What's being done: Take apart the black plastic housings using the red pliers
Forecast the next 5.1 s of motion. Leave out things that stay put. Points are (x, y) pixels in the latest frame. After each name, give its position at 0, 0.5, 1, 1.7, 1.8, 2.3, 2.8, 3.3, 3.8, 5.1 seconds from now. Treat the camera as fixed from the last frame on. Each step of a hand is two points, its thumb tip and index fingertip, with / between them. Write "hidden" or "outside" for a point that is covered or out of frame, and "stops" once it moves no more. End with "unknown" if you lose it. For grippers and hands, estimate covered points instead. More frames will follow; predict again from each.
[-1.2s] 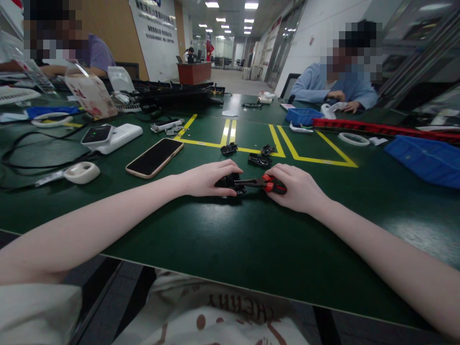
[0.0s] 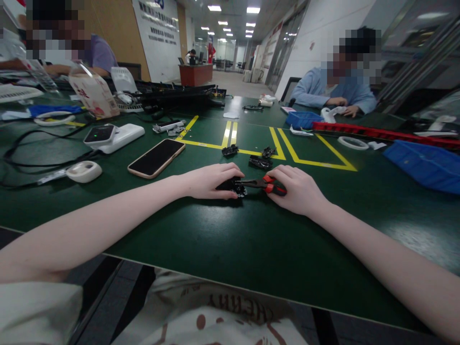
left hand: (236, 197)/(245, 179) (237, 202)/(248, 165) (244, 197)/(242, 166) (244, 191)/(239, 169) (243, 190)/(239, 169) (241, 193)/(240, 170) (243, 196)/(240, 171) (241, 180)/(237, 175) (241, 199)/(239, 173) (227, 193)/(250, 170)
right hand: (268, 189)/(267, 180) (269, 190)/(267, 182) (268, 191)/(267, 183) (266, 190)/(268, 182) (264, 190)/(267, 182) (258, 193)/(266, 182) stops

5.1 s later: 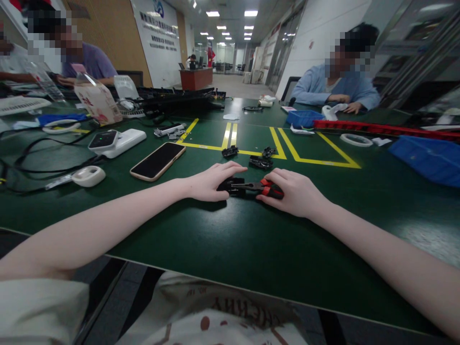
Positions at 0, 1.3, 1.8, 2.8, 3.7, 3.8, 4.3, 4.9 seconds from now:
red-handled pliers: (262, 189) (270, 181) (266, 182) (266, 187) stops
black plastic housing: (232, 187) (233, 185) (234, 187) (239, 192) (237, 192) (238, 192) (245, 199) (239, 194)
left hand: (228, 194)/(250, 170) (231, 193)/(232, 184) (234, 196)/(231, 183) (239, 199)/(240, 185) (244, 203)/(229, 191) (244, 203)/(229, 192) (249, 209)/(233, 197) (243, 203)/(230, 191)
right hand: (258, 197)/(265, 184) (263, 189)/(267, 178) (265, 189)/(269, 174) (269, 186)/(270, 183) (268, 189)/(267, 185) stops

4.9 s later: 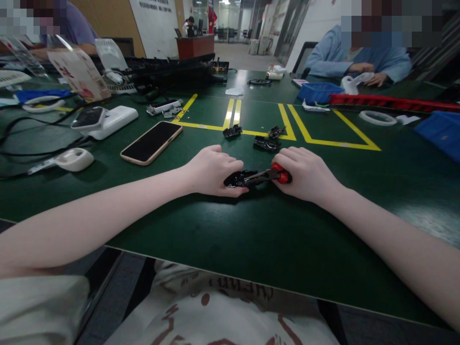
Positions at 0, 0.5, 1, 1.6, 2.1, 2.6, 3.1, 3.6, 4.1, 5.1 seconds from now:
left hand: (246, 189)/(231, 175) (246, 189)/(232, 175) (247, 188)/(231, 174) (246, 190)/(231, 175) (246, 190)/(233, 175) (246, 193)/(244, 174) (246, 190)/(246, 174) (248, 190)/(245, 175) (248, 190)/(242, 176) (246, 190)/(235, 178)

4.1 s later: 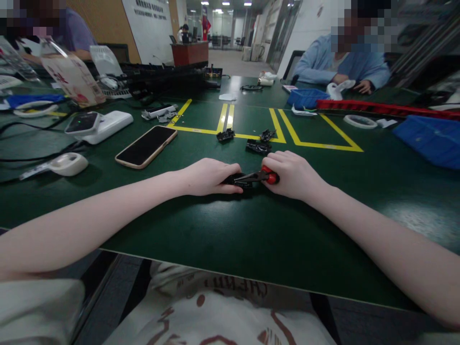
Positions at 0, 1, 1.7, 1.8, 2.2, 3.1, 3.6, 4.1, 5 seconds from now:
black plastic housing: (236, 181) (236, 183) (236, 183) (235, 183) (234, 184) (230, 176) stops
left hand: (240, 191)/(235, 178) (238, 191)/(228, 180) (237, 191)/(229, 179) (238, 189)/(228, 180) (238, 192)/(228, 182) (238, 185)/(228, 170) (236, 183)/(218, 174) (238, 190)/(246, 154) (237, 193)/(247, 156)
right hand: (263, 177)/(267, 174) (264, 179)/(269, 177) (265, 177)/(268, 175) (267, 174)/(268, 172) (264, 173)/(267, 171) (264, 177)/(268, 174) (272, 174)/(276, 172) stops

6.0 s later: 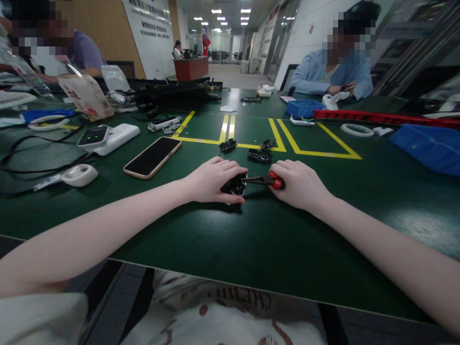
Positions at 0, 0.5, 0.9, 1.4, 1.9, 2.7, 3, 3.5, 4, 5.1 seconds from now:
left hand: (243, 201)/(247, 171) (244, 199)/(247, 169) (243, 203)/(247, 169) (241, 201)/(251, 165) (243, 200)/(248, 170) (243, 200)/(248, 171) (243, 205)/(241, 176) (242, 209)/(238, 178) (238, 201)/(255, 176) (239, 195)/(244, 190)

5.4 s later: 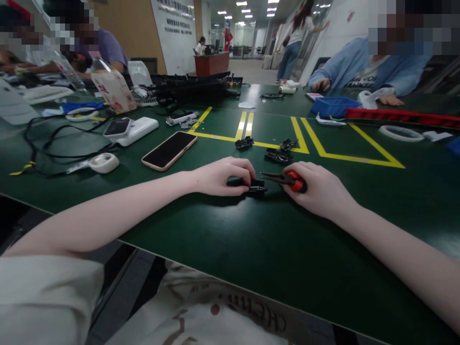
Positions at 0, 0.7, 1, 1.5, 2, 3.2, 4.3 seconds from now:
red-handled pliers: (286, 179) (281, 183) (278, 183) (284, 184) (312, 191) (303, 206) (300, 204)
black plastic housing: (249, 186) (256, 188) (257, 191) (254, 188) (249, 186) (250, 191) (251, 197)
left hand: (245, 190)/(246, 189) (251, 185)/(251, 186) (251, 184)/(251, 184) (253, 189)/(256, 184) (248, 201)/(254, 184) (253, 209)/(268, 180) (250, 216)/(272, 192)
right hand: (283, 186)/(283, 177) (278, 188)/(278, 176) (277, 189)/(278, 179) (290, 191)/(288, 174) (316, 202)/(315, 179) (305, 220)/(305, 192) (302, 217)/(301, 197)

